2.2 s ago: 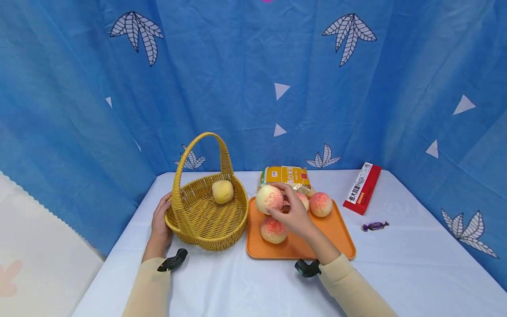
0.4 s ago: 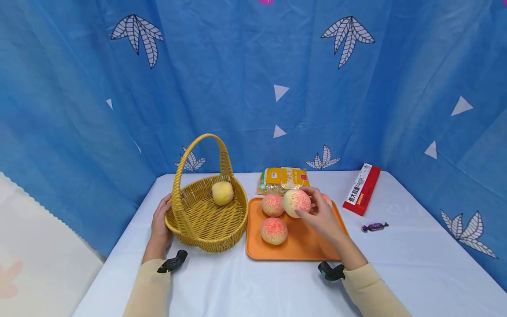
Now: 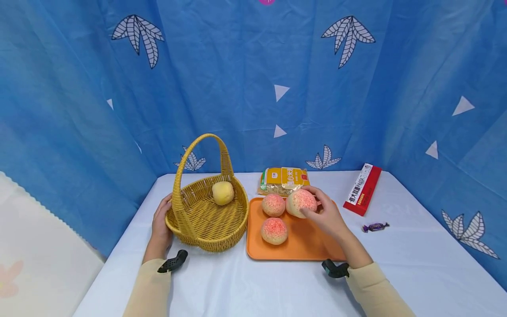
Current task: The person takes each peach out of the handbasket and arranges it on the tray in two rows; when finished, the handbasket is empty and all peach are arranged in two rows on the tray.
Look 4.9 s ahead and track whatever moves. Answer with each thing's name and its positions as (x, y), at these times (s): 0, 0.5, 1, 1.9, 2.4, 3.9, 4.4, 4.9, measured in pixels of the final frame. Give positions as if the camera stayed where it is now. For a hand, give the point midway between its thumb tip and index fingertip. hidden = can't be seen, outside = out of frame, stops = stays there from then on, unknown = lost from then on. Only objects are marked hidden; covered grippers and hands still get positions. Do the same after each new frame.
pink speckled peach: (303, 203) (306, 207) (306, 212) (304, 219) (304, 225) stops
right hand: (302, 200) (300, 202) (299, 206) (299, 218) (298, 224) (298, 224) (300, 217) (301, 213)

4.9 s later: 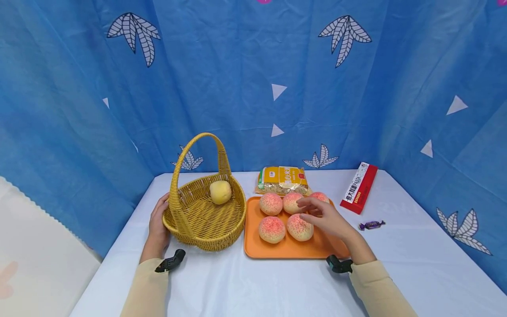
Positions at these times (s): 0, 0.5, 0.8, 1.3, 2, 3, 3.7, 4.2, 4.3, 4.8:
right hand: (298, 211) (297, 207) (296, 204) (292, 202) (280, 204) (255, 204) (241, 205) (231, 201) (230, 201) (221, 197)

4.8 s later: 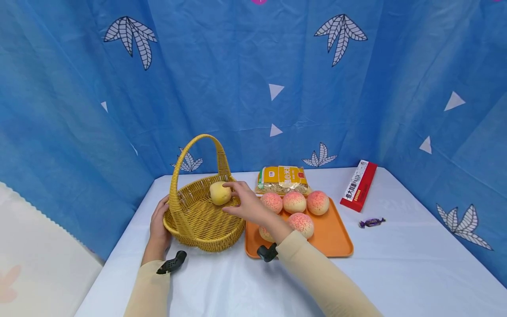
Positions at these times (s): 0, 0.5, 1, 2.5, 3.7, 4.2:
yellow peach with red blush: (220, 193) (220, 193) (220, 193) (216, 195) (213, 200) (213, 200)
right hand: (221, 198) (215, 194) (211, 192) (212, 189) (211, 199) (211, 199)

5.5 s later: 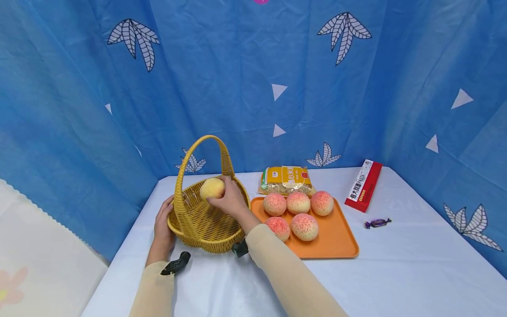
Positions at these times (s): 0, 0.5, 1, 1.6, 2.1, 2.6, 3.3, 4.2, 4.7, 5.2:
yellow peach with red blush: (212, 190) (213, 187) (214, 186) (214, 185) (217, 184) (219, 188) (224, 194) (228, 198) (235, 197) (243, 198)
right hand: (210, 188) (210, 184) (212, 182) (212, 182) (214, 181) (218, 185) (222, 191) (227, 195) (235, 194) (242, 195)

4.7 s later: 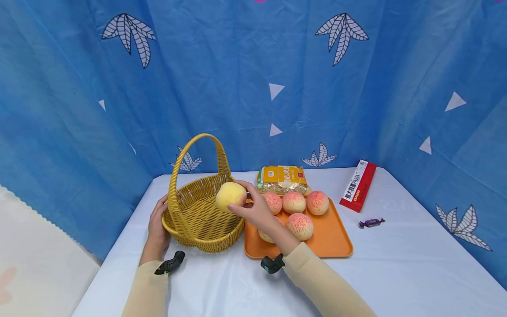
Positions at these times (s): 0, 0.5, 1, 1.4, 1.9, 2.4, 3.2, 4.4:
yellow peach with red blush: (231, 196) (239, 197) (247, 199) (253, 199) (262, 197) (271, 199) (289, 199) (315, 204)
right hand: (230, 194) (238, 195) (246, 196) (253, 196) (262, 194) (271, 195) (290, 196) (319, 197)

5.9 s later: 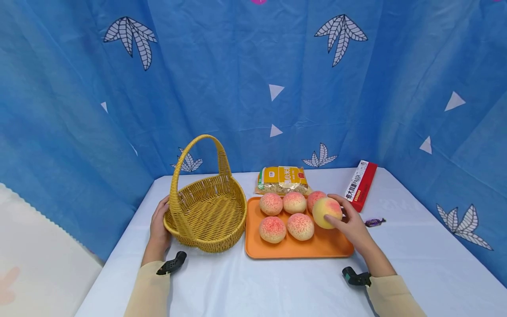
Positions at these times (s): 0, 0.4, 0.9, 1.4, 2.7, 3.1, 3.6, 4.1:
yellow peach with red blush: (327, 212) (328, 214) (328, 217) (328, 221) (327, 226) stops
right hand: (329, 205) (329, 206) (326, 210) (326, 214) (324, 221) (324, 222) (325, 222) (326, 216)

